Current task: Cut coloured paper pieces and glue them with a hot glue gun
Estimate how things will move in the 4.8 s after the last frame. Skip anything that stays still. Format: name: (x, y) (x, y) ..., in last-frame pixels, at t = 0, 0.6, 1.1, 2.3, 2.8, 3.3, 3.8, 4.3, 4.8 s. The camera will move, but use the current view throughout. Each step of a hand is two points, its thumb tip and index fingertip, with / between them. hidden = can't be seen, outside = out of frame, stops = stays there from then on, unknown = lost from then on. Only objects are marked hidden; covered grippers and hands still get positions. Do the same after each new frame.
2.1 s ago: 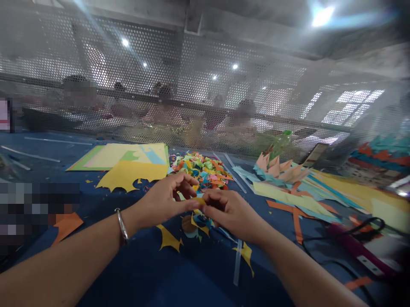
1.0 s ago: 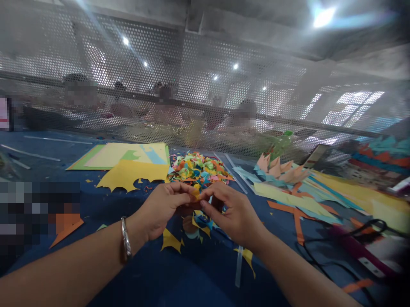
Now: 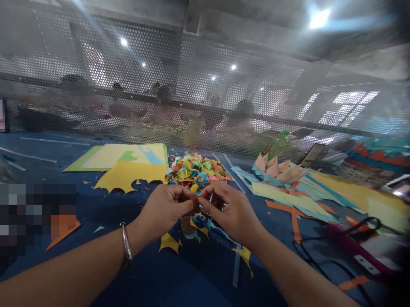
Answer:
small blue paper circle: (190, 235) (190, 235) (190, 235) (190, 235) (190, 235) (189, 227) (189, 228) (191, 208) (196, 200)
brown cardboard disc: (187, 225) (187, 225) (187, 225) (188, 228) (185, 203) (165, 203) (143, 203) stops
left hand: (203, 204)/(201, 206) (202, 211)/(200, 213) (206, 211)/(201, 222) (184, 226)/(187, 225) (186, 200)/(187, 198) (179, 192)/(183, 191) (186, 228)/(185, 224) (191, 212)/(193, 198) (198, 201)/(196, 201)
right hand: (202, 199)/(203, 203) (202, 202)/(201, 204) (201, 200)/(203, 205) (205, 209)/(205, 215) (203, 206)/(200, 208) (201, 230)/(197, 223) (205, 223)/(203, 222) (206, 208)/(197, 204) (203, 203)/(199, 206)

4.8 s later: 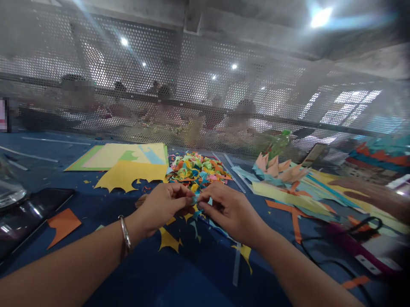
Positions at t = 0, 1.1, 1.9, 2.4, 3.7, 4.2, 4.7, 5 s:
left hand: (198, 201)/(196, 200) (197, 205)/(200, 200) (196, 202)/(195, 210) (195, 204)/(191, 211) (199, 205)/(196, 203) (198, 198)/(193, 195) (204, 204)/(202, 196) (203, 202)/(200, 198)

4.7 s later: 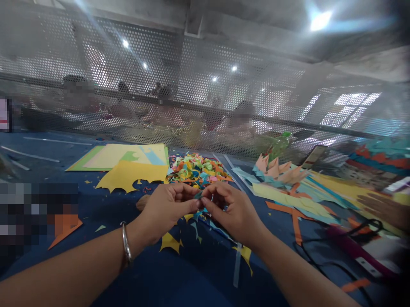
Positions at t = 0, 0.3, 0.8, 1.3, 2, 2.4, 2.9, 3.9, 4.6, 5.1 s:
small yellow paper circle: hidden hidden hidden hidden hidden hidden (184, 194) (194, 198) (197, 197) (198, 197)
left hand: (205, 205)/(203, 197) (205, 202)/(201, 199) (202, 203)/(201, 202) (202, 206)/(198, 213) (202, 204)/(197, 217) (172, 210)/(183, 214) (184, 199)/(188, 198) (197, 199)/(193, 188) (199, 203)/(196, 187) (200, 205)/(196, 186)

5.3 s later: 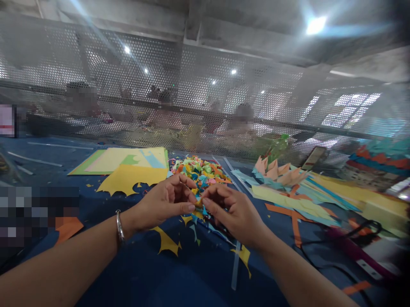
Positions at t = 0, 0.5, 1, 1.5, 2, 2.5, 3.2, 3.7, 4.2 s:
small yellow paper circle: (197, 202) (194, 200) (193, 197) (195, 198) (193, 199) (186, 197) (193, 200) (197, 203) (194, 197)
small blue paper circle: (199, 206) (196, 205) (197, 201) (198, 200) (196, 201) (192, 200) (198, 195) stops
left hand: (196, 209)/(194, 189) (194, 205)/(190, 190) (195, 202)/(189, 189) (199, 204)/(191, 189) (198, 203)/(189, 189) (194, 205)/(184, 191) (198, 207)/(191, 196) (196, 208)/(194, 202) (189, 199)/(193, 197)
right hand: (204, 201)/(203, 204) (204, 199)/(201, 200) (202, 202)/(200, 203) (202, 201)/(201, 204) (203, 203)/(202, 207) (201, 202)/(199, 205) (206, 193)/(203, 200) (204, 196)/(207, 206) (208, 194)/(208, 200)

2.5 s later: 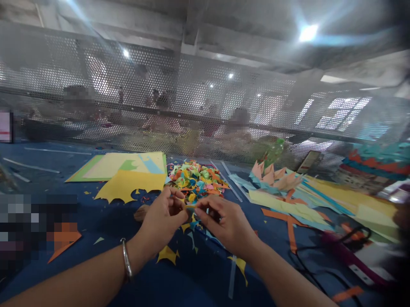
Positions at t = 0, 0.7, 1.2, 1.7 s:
small yellow paper circle: (184, 206) (190, 209) (195, 212) (192, 205)
small blue paper circle: (190, 208) (196, 203) stops
left hand: (192, 213)/(182, 199) (196, 216)/(189, 205) (194, 217)/(192, 211) (187, 208)/(191, 205)
right hand: (198, 211)/(197, 213) (203, 202)/(201, 209) (201, 205)/(204, 215) (205, 202)/(205, 208)

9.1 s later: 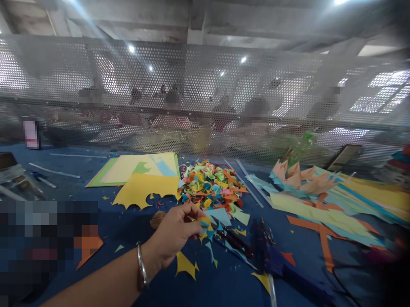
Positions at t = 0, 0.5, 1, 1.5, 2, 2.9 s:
small yellow paper circle: (204, 220) (206, 222) (193, 212) (200, 215) (204, 213) (203, 216)
small blue paper circle: (204, 224) (206, 227) (206, 223) (206, 220) (207, 218) (206, 214)
left hand: (204, 231)/(206, 221) (206, 234)/(208, 221) (200, 230)/(202, 209) (209, 226)/(204, 205) (208, 214)/(200, 203) (206, 215)/(205, 211)

